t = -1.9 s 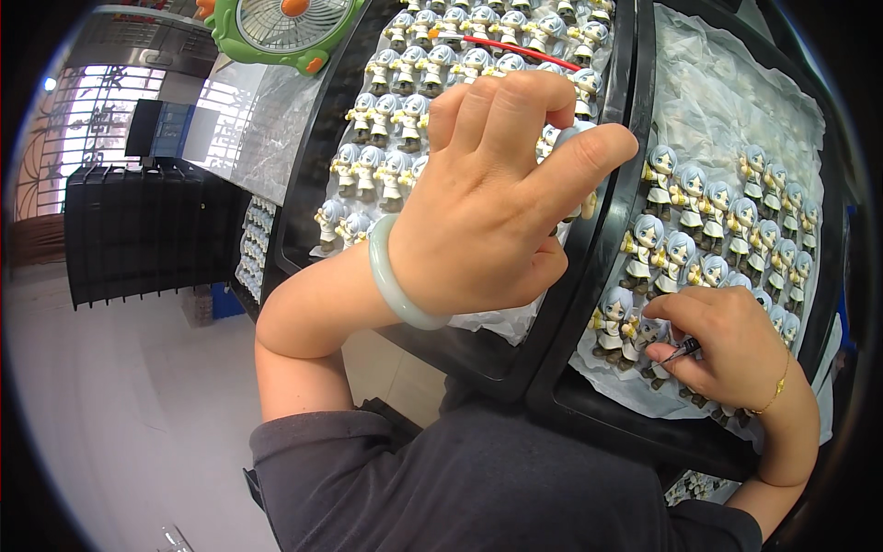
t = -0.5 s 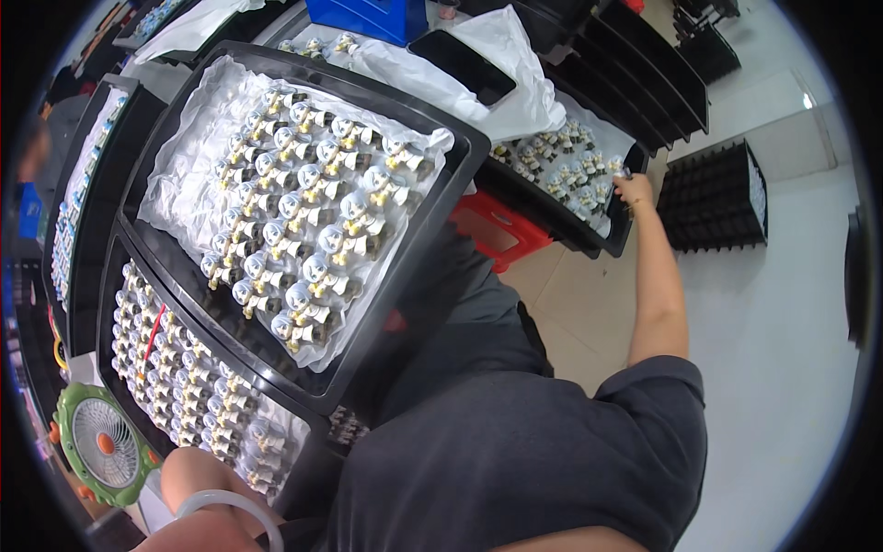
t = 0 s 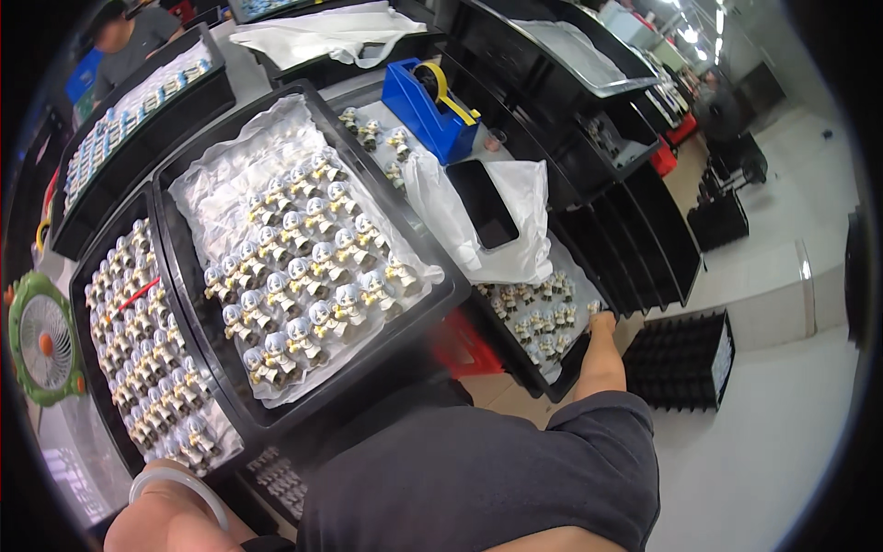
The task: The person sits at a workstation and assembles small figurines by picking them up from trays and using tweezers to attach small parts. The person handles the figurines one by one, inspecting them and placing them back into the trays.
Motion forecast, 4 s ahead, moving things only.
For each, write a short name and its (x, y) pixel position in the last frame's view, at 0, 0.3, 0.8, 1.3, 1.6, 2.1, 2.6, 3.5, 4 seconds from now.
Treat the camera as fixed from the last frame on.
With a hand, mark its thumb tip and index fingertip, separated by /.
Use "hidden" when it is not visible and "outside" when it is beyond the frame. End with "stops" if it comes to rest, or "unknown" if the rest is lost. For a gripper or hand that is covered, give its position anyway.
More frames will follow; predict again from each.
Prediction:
black tweezers: hidden hidden (561, 312) (292, 150) (271, 174) (259, 181) (262, 193) (238, 263) (254, 237)
silver-haired figurine: (262, 201) (262, 201) (262, 201) (262, 201) (262, 201) (260, 204) (226, 216) (212, 321) (197, 336)
right hand: (595, 318)/(599, 319) (591, 315)/(596, 319) (540, 288)/(543, 292) (271, 175)/(282, 174) (267, 192)/(268, 172) (260, 203)/(255, 179) (215, 207)/(214, 195) (207, 292)/(220, 283) (218, 229)/(225, 246)

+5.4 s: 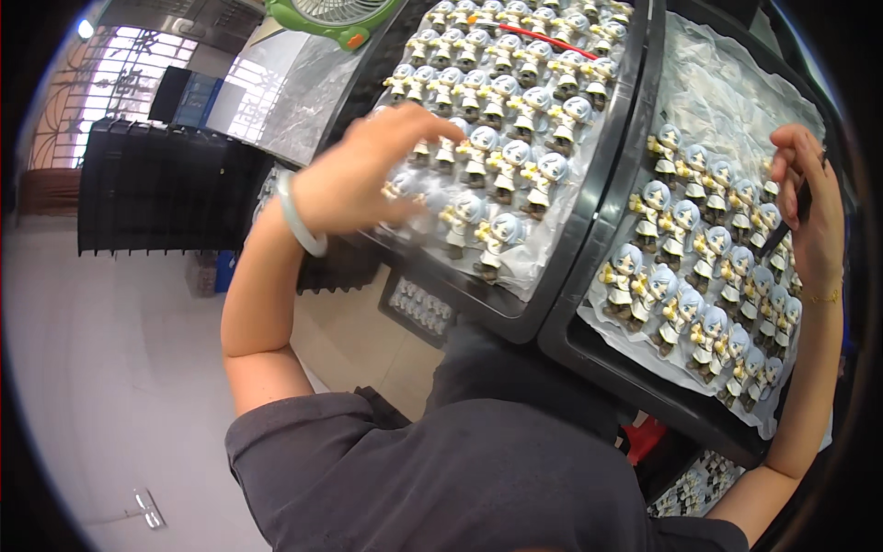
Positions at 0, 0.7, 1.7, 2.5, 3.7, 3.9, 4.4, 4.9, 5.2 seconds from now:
black tweezers: (789, 218) (787, 219) (783, 222) (783, 220) (705, 274) (697, 261) (718, 256) (755, 246) (758, 251)
silver-haired figurine: (766, 175) (766, 175) (766, 175) (766, 175) (766, 175) (760, 172) (688, 81) (593, 170) (591, 177)
left hand: (416, 207)/(450, 156) (363, 205)/(383, 164) (419, 217)/(434, 186) (453, 232)/(466, 209) (719, 128)/(719, 113) (768, 170)/(761, 142) (675, 63)/(697, 48) (567, 231)/(633, 111) (567, 209)/(630, 122)
right hand: (799, 136)/(769, 133) (796, 137)/(769, 133) (793, 132)/(771, 140) (796, 134)/(771, 133) (684, 321)/(710, 311) (681, 317)/(708, 306) (695, 297)/(721, 290) (720, 282)/(744, 281) (722, 285)/(746, 280)

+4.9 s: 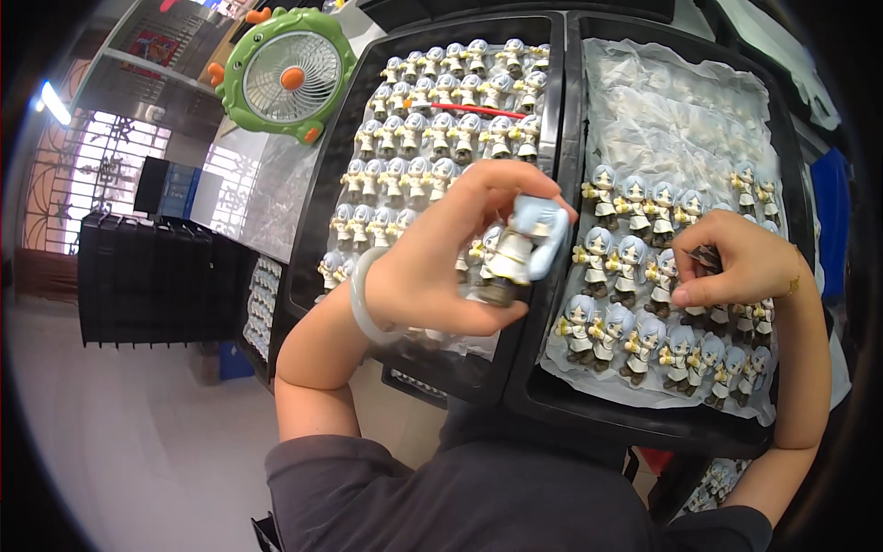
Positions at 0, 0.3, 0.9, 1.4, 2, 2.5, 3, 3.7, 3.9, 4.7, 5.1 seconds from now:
black tweezers: (708, 258) (713, 261) (747, 266) (786, 272) (812, 439) hidden (836, 294) (699, 231) (689, 236) (686, 244) (686, 247)
silver-haired figurine: (520, 248) (520, 249) (563, 296) (768, 366) (719, 500) hidden hidden hidden hidden hidden hidden
silver-haired figurine: (745, 186) (745, 186) (745, 186) (745, 186) (745, 186) (738, 176) (685, 137) (547, 267) (544, 267) stops
left hand: (510, 304)/(544, 186) (512, 280)/(547, 193) (548, 325)/(590, 240) (533, 348)/(559, 270) (539, 350)/(580, 325) (742, 178)/(741, 156) (692, 131)/(699, 87) (527, 299)/(572, 203) (526, 296)/(570, 210) (530, 292)/(570, 212) (531, 291)/(567, 217)
right hand: (676, 305)/(704, 294) (680, 306)/(706, 292) (661, 306)/(656, 268) (730, 388)/(746, 316) (722, 495)/(723, 506) (809, 465)/(801, 467) (832, 227)/(809, 241) (663, 188)/(663, 216) (654, 200)/(654, 225) (647, 211)/(650, 232) (646, 209)/(649, 231)

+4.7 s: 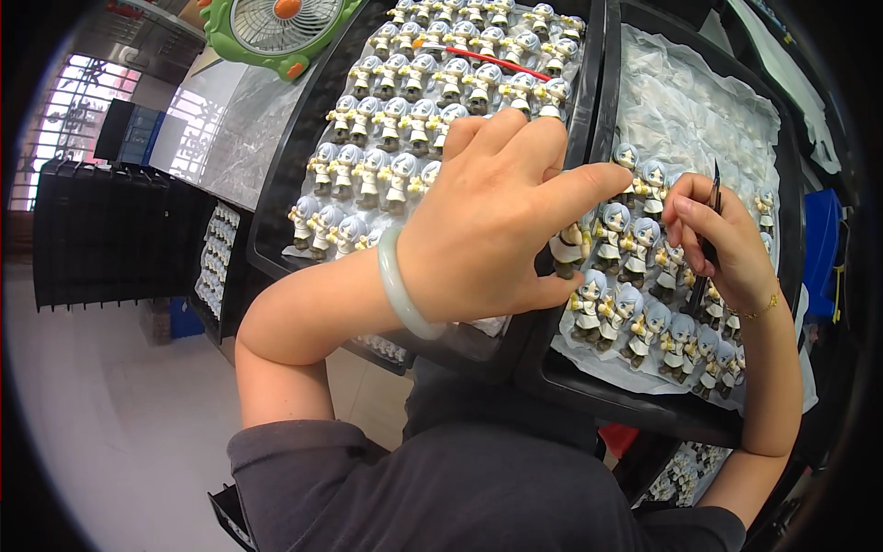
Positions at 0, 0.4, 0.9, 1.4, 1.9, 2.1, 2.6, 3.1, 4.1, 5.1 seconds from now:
black tweezers: (708, 237) (707, 240) (707, 240) (683, 274) hidden hidden (779, 483) (757, 481) (697, 275) (699, 286)
silver-haired figurine: (570, 237) (569, 232) (582, 212) (619, 278) (812, 458) (729, 492) (699, 482) hidden hidden hidden
silver-haired figurine: (764, 211) (764, 211) (764, 211) (764, 211) (764, 211) (764, 211) (764, 211) (758, 186) (607, 246) (546, 179)
left hand: (553, 260)/(623, 182) (554, 259)/(618, 186) (557, 248)/(635, 201) (581, 321)/(667, 228) (542, 293)/(587, 208) (538, 293)/(579, 225) (638, 265)/(668, 245) (766, 187)/(755, 159) (561, 267)/(642, 187) (517, 230)/(561, 138)
right hand: (677, 198)/(671, 219) (676, 196)/(671, 218) (675, 206)/(667, 217) (622, 306)/(616, 247) (800, 475)/(814, 442) (725, 494)/(728, 492) (695, 483)/(707, 487) (775, 460)/(776, 452) (657, 265)/(634, 214) (697, 242)/(646, 198)

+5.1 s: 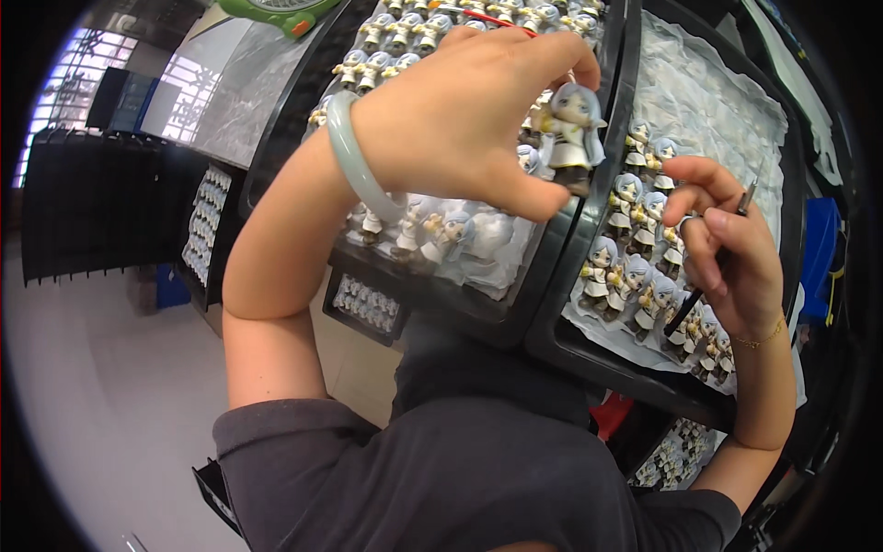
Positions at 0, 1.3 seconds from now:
black tweezers: (713, 258) (555, 20)
silver-haired figurine: (570, 135) (499, 258)
left hand: (535, 186)/(586, 99) (413, 278)/(422, 266)
right hand: (714, 214)/(664, 169) (570, 28)/(564, 21)

